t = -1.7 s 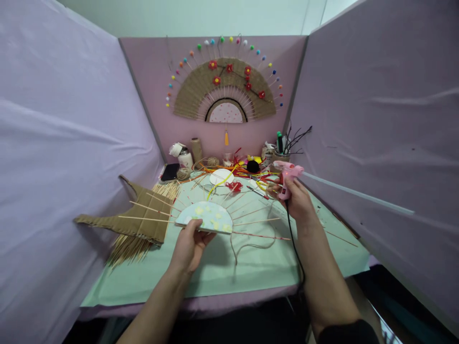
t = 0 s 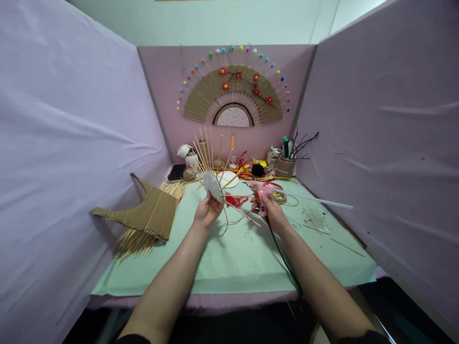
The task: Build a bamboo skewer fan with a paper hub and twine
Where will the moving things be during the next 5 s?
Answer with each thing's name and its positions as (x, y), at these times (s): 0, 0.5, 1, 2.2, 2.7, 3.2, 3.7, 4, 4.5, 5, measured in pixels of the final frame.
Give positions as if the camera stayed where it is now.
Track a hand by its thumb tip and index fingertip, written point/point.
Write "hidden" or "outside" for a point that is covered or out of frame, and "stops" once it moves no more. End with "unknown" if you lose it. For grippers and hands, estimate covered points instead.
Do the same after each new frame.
paper fan hub with bamboo skewers: (212, 185) (219, 195) (222, 199) (215, 198) (214, 196) (217, 198) (214, 196) (216, 198) (214, 198) (212, 196)
pink hot glue gun: (264, 192) (240, 175) (228, 179) (222, 182) (219, 179) (222, 182) (219, 181) (219, 182) (218, 182) (215, 183)
red string bundle: (236, 201) (236, 201) hidden (294, 141) (270, 166) (252, 186) (252, 186) (246, 188) (250, 154) (264, 147)
length of jute twine: (226, 222) (231, 239) (227, 241) (247, 214) (243, 215) (245, 214) (247, 214) (243, 217) stops
left hand: (210, 190)/(213, 183) (221, 193)/(227, 191) (220, 194)/(225, 189) (218, 195)/(217, 186) (216, 193)/(216, 187) (217, 195)/(218, 191) (214, 193)/(216, 189) (213, 193)/(216, 190) (213, 193)/(216, 187) (209, 192)/(212, 185)
right hand: (261, 193)/(255, 194) (238, 175)/(232, 182) (222, 179)/(216, 181) (293, 147)/(290, 144) (263, 150)/(260, 143) (226, 188)/(219, 196) (250, 176)/(252, 173) (242, 186)/(242, 183) (254, 149)/(252, 150) (265, 141)/(268, 135)

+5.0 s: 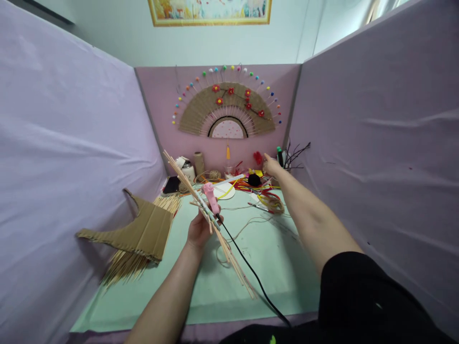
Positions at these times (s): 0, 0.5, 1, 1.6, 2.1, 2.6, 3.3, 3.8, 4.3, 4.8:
paper fan hub with bamboo skewers: (207, 209) (206, 209) (207, 207) (213, 207) (204, 191) (211, 173) (217, 177) stops
pink hot glue gun: (210, 196) (213, 194) (213, 194) (229, 187) (253, 203) (255, 215) stops
length of jute twine: (238, 232) (240, 230) (236, 236) (226, 254) (219, 226) (227, 220) (231, 224) stops
left hand: (205, 205)/(207, 197) (207, 206)/(209, 201) (207, 205)/(210, 202) (210, 204)/(217, 200) (201, 198)/(203, 193) (208, 186)/(213, 178) (213, 189)/(218, 182) stops
right hand: (259, 151)/(263, 145) (265, 173)/(268, 173) (251, 180)/(251, 183) (224, 187)/(225, 194) (246, 204)/(245, 205) (248, 224)/(243, 217) (251, 223)/(245, 217) stops

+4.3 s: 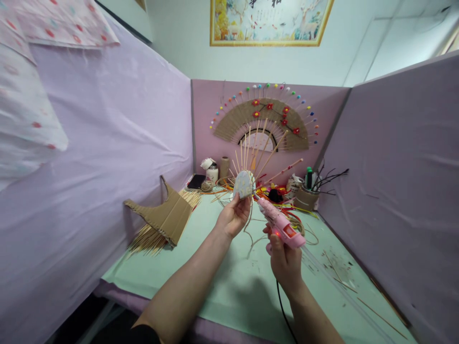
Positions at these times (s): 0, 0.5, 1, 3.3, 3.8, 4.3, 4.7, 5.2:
paper fan hub with bamboo skewers: (244, 183) (244, 184) (243, 184) (237, 185) (239, 185) (234, 186) (236, 188) (237, 189)
pink hot glue gun: (280, 225) (280, 225) (281, 226) (309, 218) (319, 250) (329, 259) stops
length of jute twine: (248, 232) (248, 233) (247, 233) (244, 234) (243, 234) (249, 229) (258, 228) (261, 227)
left hand: (237, 194)/(243, 188) (237, 194)/(243, 190) (237, 195)/(242, 190) (229, 194)/(238, 190) (230, 194)/(235, 188) stops
right hand: (270, 234)/(265, 228) (270, 234)/(266, 230) (270, 235)/(266, 231) (302, 226)/(301, 228) (311, 239)/(316, 238) (244, 215)/(245, 217) (253, 200)/(251, 205) (253, 195)/(253, 196)

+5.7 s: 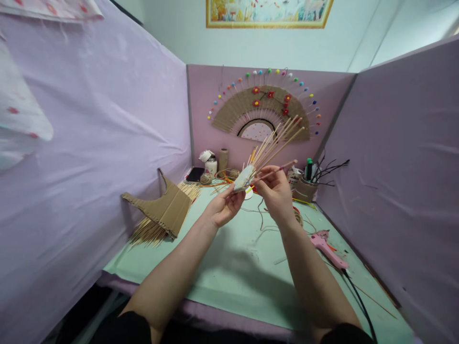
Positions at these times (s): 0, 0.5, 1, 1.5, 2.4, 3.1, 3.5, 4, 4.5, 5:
paper fan hub with bamboo skewers: (244, 178) (241, 181) (245, 177) (246, 177) (241, 180) (241, 184) (239, 184) (239, 184) (231, 177) (233, 179)
length of jute twine: (261, 215) (262, 210) (266, 208) (265, 209) (270, 211) (266, 207) (266, 210) (267, 210) (259, 212) (252, 208)
left hand: (233, 185)/(242, 182) (233, 185)/(240, 184) (241, 189)/(232, 176) (241, 181)/(233, 166) (236, 178)/(225, 161) (233, 180)/(227, 165) (232, 181)/(223, 165) (230, 181)/(226, 166) (223, 173)/(206, 156) (225, 177)/(212, 162)
right hand: (252, 179)/(261, 173) (245, 181)/(241, 168) (255, 168)/(256, 166) (254, 169)/(253, 166) (250, 171)/(257, 166) (249, 173)/(250, 173) (249, 174)/(249, 171) (249, 174)/(249, 172) (245, 178)/(243, 185) (248, 172)/(244, 174)

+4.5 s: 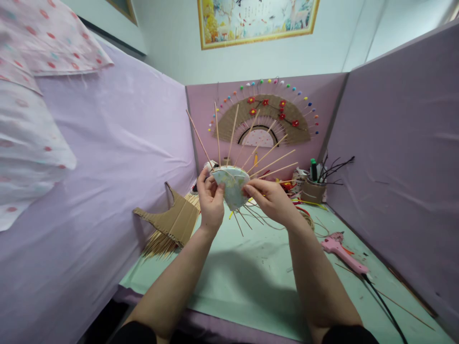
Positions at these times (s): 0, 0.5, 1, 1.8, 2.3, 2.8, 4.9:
paper fan hub with bamboo skewers: (232, 185) (234, 187) (230, 185) (230, 184) (232, 200) (226, 197) (238, 212)
pink hot glue gun: (342, 252) (342, 252) (342, 252) (342, 252) (342, 252) (335, 243) (276, 241)
length of jute twine: (261, 218) (255, 215) (257, 213) (258, 214) (258, 221) (258, 227) (244, 230)
left hand: (224, 183)/(207, 168) (226, 186)/(213, 173) (220, 181)/(210, 172) (221, 181)/(212, 170) (227, 200)/(220, 187) (224, 200)/(220, 193) (241, 217)/(241, 210)
right hand: (245, 186)/(244, 193) (247, 179)/(243, 182) (325, 195)/(341, 185) (313, 246)/(313, 237) (244, 223)/(251, 205) (320, 240)/(321, 233) (262, 256)/(250, 235)

